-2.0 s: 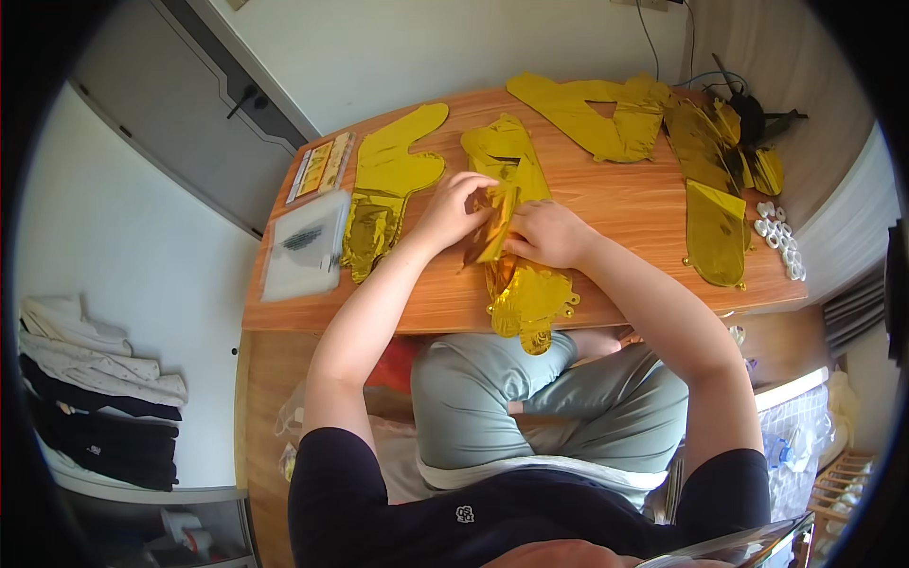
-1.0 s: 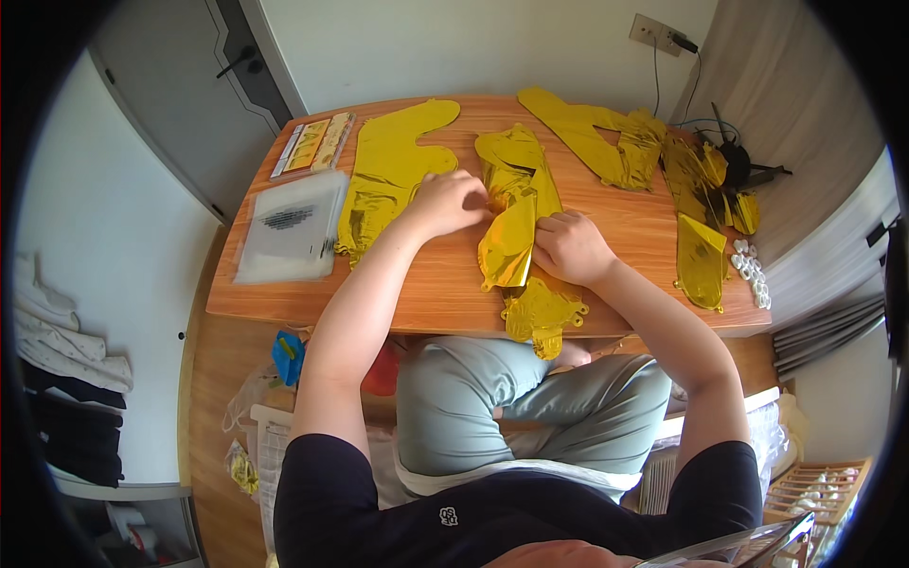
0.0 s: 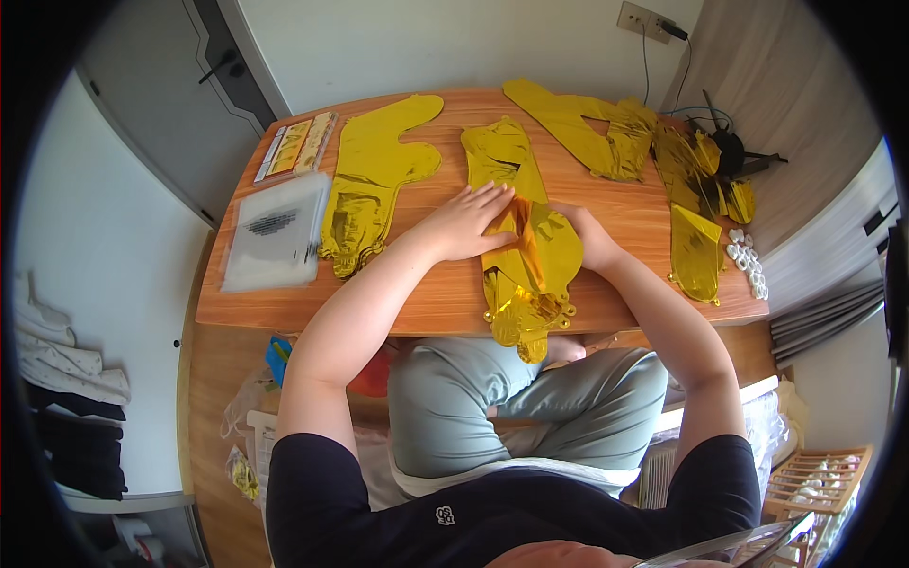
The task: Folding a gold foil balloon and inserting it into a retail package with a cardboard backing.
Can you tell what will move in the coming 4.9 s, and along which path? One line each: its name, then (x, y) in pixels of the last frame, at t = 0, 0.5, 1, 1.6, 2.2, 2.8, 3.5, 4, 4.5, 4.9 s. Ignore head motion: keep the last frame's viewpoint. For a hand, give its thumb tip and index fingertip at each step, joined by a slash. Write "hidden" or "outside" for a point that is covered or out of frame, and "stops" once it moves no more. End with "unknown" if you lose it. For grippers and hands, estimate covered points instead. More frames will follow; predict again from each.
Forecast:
right hand: (539, 241)/(532, 226) (548, 212)/(543, 200) (533, 228)/(526, 219) (510, 280)/(490, 270) (507, 284)/(484, 273) (503, 282)/(483, 273) (500, 285)/(478, 275) (501, 285)/(478, 275) (501, 285)/(481, 275) (499, 288)/(488, 276)

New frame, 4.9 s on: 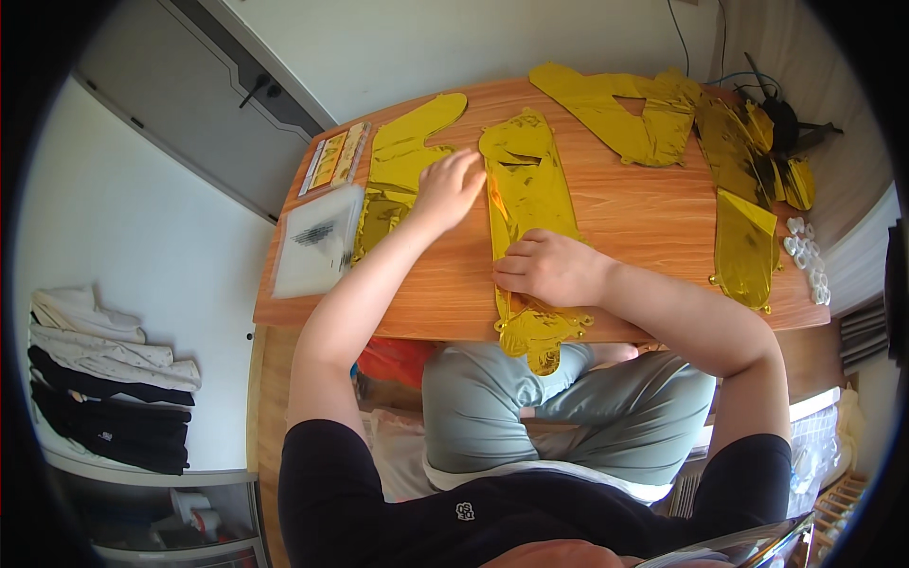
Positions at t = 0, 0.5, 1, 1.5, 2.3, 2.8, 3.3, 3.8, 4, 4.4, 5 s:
left hand: (490, 178)/(481, 153) (511, 233)/(523, 191) (516, 234)/(525, 192) (519, 236)/(535, 201) (521, 241)/(537, 201) (504, 207)/(494, 163) (503, 213)/(493, 163) (516, 225)/(543, 192) (523, 242)/(549, 206) (539, 265)/(553, 204) (550, 265)/(560, 201)
right hand: (522, 292)/(511, 280) (527, 290)/(504, 281) (584, 222)/(572, 215) (585, 224)/(571, 216) (535, 289)/(509, 277) (529, 290)/(506, 278) (529, 292)/(500, 277) (525, 290)/(499, 279) (525, 296)/(505, 284) (532, 326)/(524, 317) (552, 294)/(549, 276)

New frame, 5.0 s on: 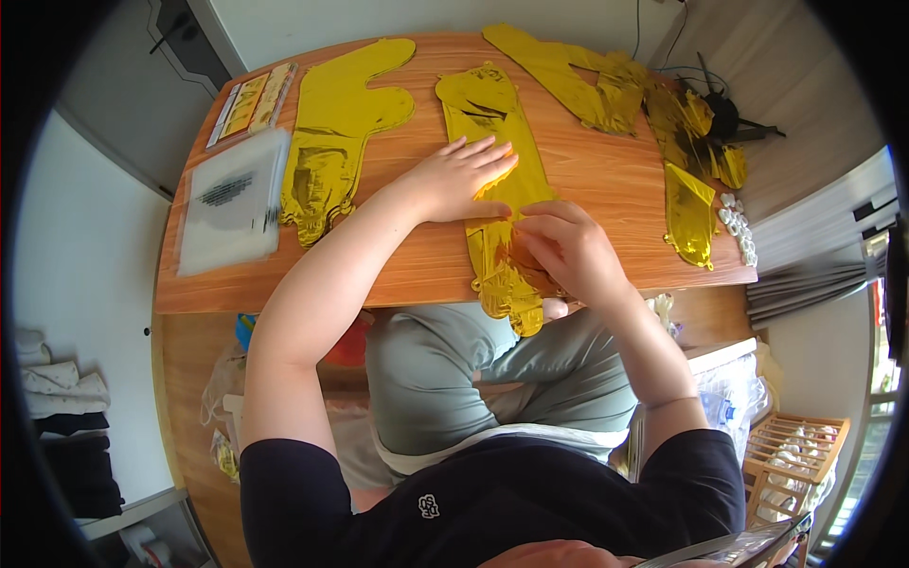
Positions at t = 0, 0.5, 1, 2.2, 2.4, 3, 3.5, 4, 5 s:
gold foil letter balloon: (503, 193) (501, 189) (507, 193) (501, 195) (502, 195) (503, 196) (502, 196) (502, 195) (512, 230)
left hand: (506, 218)/(514, 155) (513, 204)/(519, 133) (514, 240)/(526, 180) stops
right hand: (523, 247)/(521, 228) (521, 244)/(522, 228) (558, 221)/(565, 197) (535, 242)/(530, 232) (538, 236)/(539, 225) (537, 260)/(540, 187) (540, 262)/(540, 189) (577, 224)/(556, 206) (577, 290)/(563, 254)

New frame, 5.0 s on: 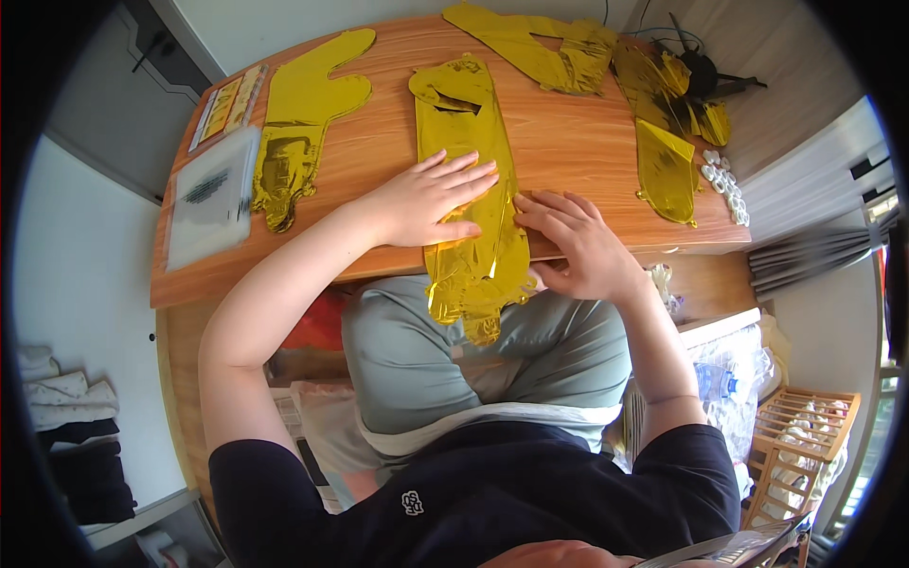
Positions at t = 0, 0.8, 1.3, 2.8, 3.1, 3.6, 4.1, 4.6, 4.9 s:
gold foil letter balloon: (469, 196) (475, 212) (477, 210) (477, 219) (477, 219) (476, 216) (476, 204) stops
right hand: (543, 254)/(524, 216) (530, 261)/(508, 233) (531, 262)/(507, 240) (541, 260)/(531, 236) (541, 272)/(533, 257) (525, 277)/(509, 260) (519, 266)/(503, 243) (519, 267)/(499, 242) (521, 270)/(497, 247)

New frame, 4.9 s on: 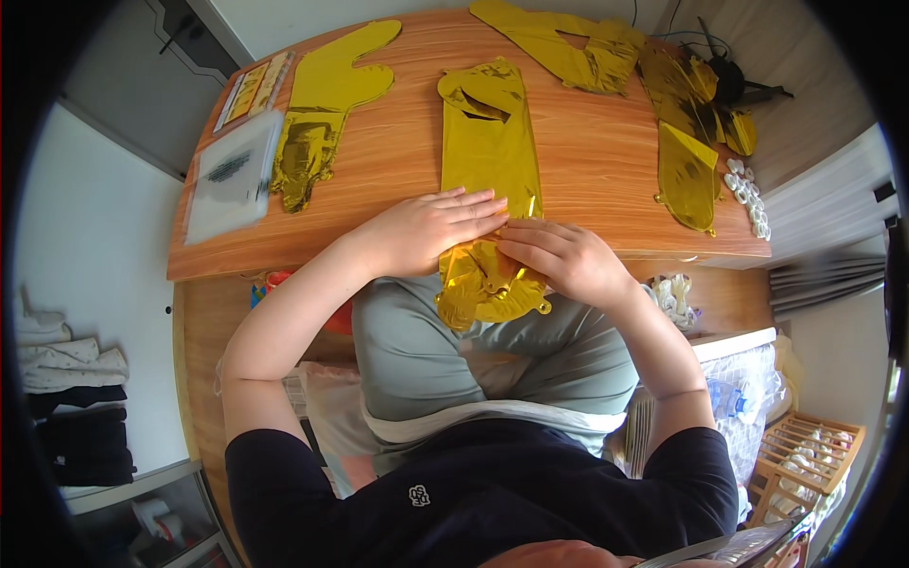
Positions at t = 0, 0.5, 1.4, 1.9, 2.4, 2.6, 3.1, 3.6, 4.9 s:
gold foil letter balloon: (491, 199) (491, 199) (489, 188) (490, 152) (488, 148) (489, 146) (488, 146) (489, 148) (484, 155)
left hand: (464, 253)/(502, 217) (456, 250)/(506, 194) (443, 239)/(450, 212) (466, 186)/(438, 156) (450, 215)/(415, 157) (468, 241)/(466, 204) (480, 261)/(479, 220) (490, 265)/(488, 222) (525, 228)/(521, 176)
right hand: (530, 266)/(507, 241) (535, 264)/(508, 231) (541, 242)/(514, 210) (517, 188)/(509, 169) (512, 187)/(521, 179) (512, 186)/(522, 176) (515, 187)/(522, 169) (544, 214)/(553, 169) (539, 257)/(536, 243)

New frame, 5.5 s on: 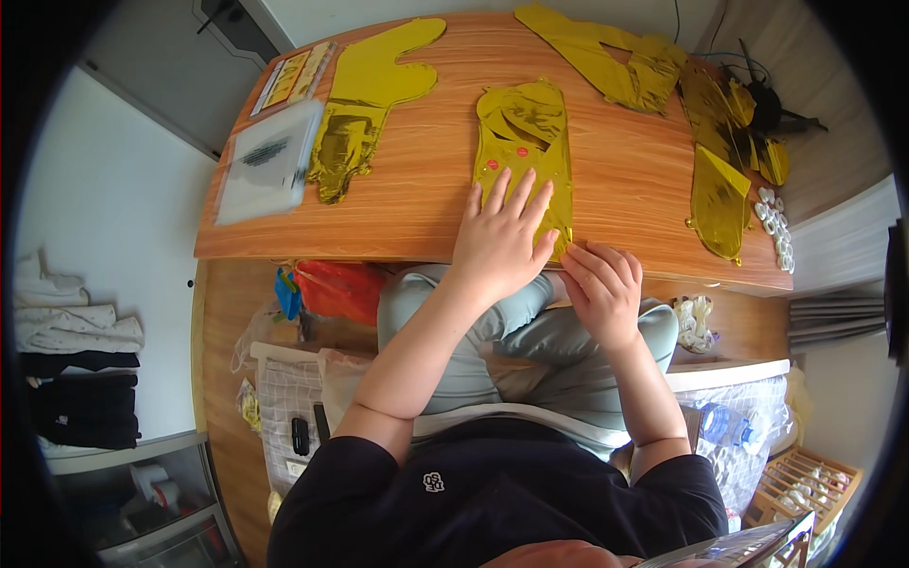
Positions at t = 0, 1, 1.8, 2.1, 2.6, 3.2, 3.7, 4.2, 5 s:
left hand: (549, 233)/(544, 184) (521, 213)/(548, 180) (526, 243)/(554, 212) (526, 245)/(554, 213) (521, 240)/(539, 204) (526, 207)/(541, 177) (525, 206)/(546, 165) (525, 206)/(552, 171) (540, 218)/(568, 191)
right hand: (565, 274)/(566, 257) (586, 256)/(589, 249) (585, 215)/(593, 211) (579, 210)/(587, 204) (575, 213)/(565, 197) (577, 214)/(574, 188) (574, 217)/(558, 192) (590, 232)/(594, 207) (588, 233)/(591, 225)

